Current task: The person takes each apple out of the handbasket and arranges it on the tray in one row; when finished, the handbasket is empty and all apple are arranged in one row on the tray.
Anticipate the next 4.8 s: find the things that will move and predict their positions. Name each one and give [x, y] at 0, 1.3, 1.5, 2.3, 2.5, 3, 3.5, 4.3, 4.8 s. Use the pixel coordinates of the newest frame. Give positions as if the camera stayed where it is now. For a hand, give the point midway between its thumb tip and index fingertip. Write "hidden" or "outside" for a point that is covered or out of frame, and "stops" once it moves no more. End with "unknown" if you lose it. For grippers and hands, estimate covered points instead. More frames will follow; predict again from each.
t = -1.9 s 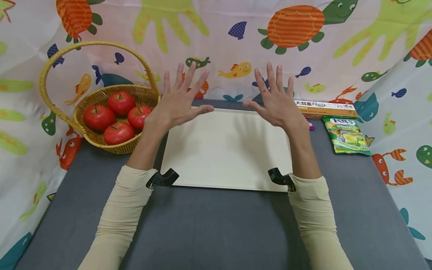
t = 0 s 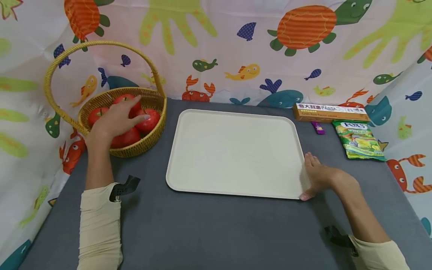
red apple: [147, 120] [152, 117] [152, 118] [144, 107] [139, 103] [164, 109] [190, 114] [253, 112] [283, 113]
left hand: [147, 107] [157, 119] [157, 118] [146, 103] [142, 100] [167, 107] [193, 114] [257, 115] [287, 115]

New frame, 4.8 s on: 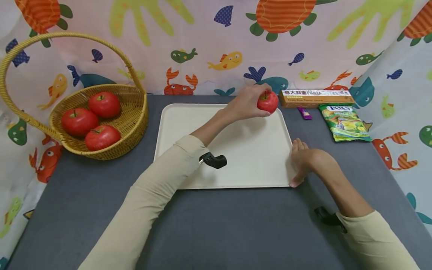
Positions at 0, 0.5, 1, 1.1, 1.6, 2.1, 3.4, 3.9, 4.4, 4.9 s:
left hand: [271, 104] [275, 105] [274, 105] [272, 105] [267, 98] [242, 84] [121, 104] [109, 124] [114, 130] [117, 130]

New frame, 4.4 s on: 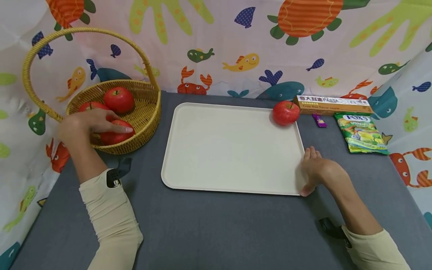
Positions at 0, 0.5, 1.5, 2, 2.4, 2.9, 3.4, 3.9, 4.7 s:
red apple: [116, 132] [117, 131] [130, 109] [161, 105] [186, 105] [220, 111] [245, 114] [255, 116] [256, 115]
left hand: [128, 126] [131, 126] [140, 101] [170, 102] [193, 107] [227, 114] [251, 119] [259, 112] [261, 113]

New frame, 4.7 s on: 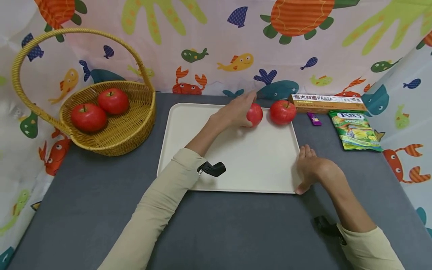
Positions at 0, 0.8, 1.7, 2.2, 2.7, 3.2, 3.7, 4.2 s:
red apple: [113, 101] [113, 101] [113, 101] [113, 101] [113, 101] [113, 101] [115, 100] [123, 105]
left hand: [255, 112] [256, 115] [238, 102] [198, 90] [158, 77] [128, 80] [126, 94] [130, 97]

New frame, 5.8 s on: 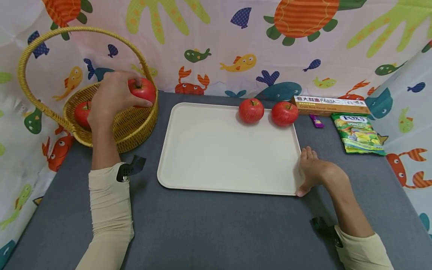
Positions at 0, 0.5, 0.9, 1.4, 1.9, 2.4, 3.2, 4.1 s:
red apple: [141, 92] [173, 85] [205, 96] [219, 109] stops
left hand: [151, 92] [181, 90] [211, 102] [225, 112] [223, 111] [222, 109] [204, 100] [121, 81]

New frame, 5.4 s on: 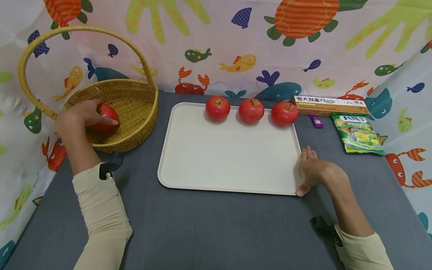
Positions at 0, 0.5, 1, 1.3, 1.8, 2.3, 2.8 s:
red apple: [102, 118] [106, 116] [112, 105] [124, 103] [160, 106] [184, 106] [184, 106]
left hand: [115, 110] [117, 108] [119, 102] [131, 104] [166, 110] [189, 108] [191, 103]

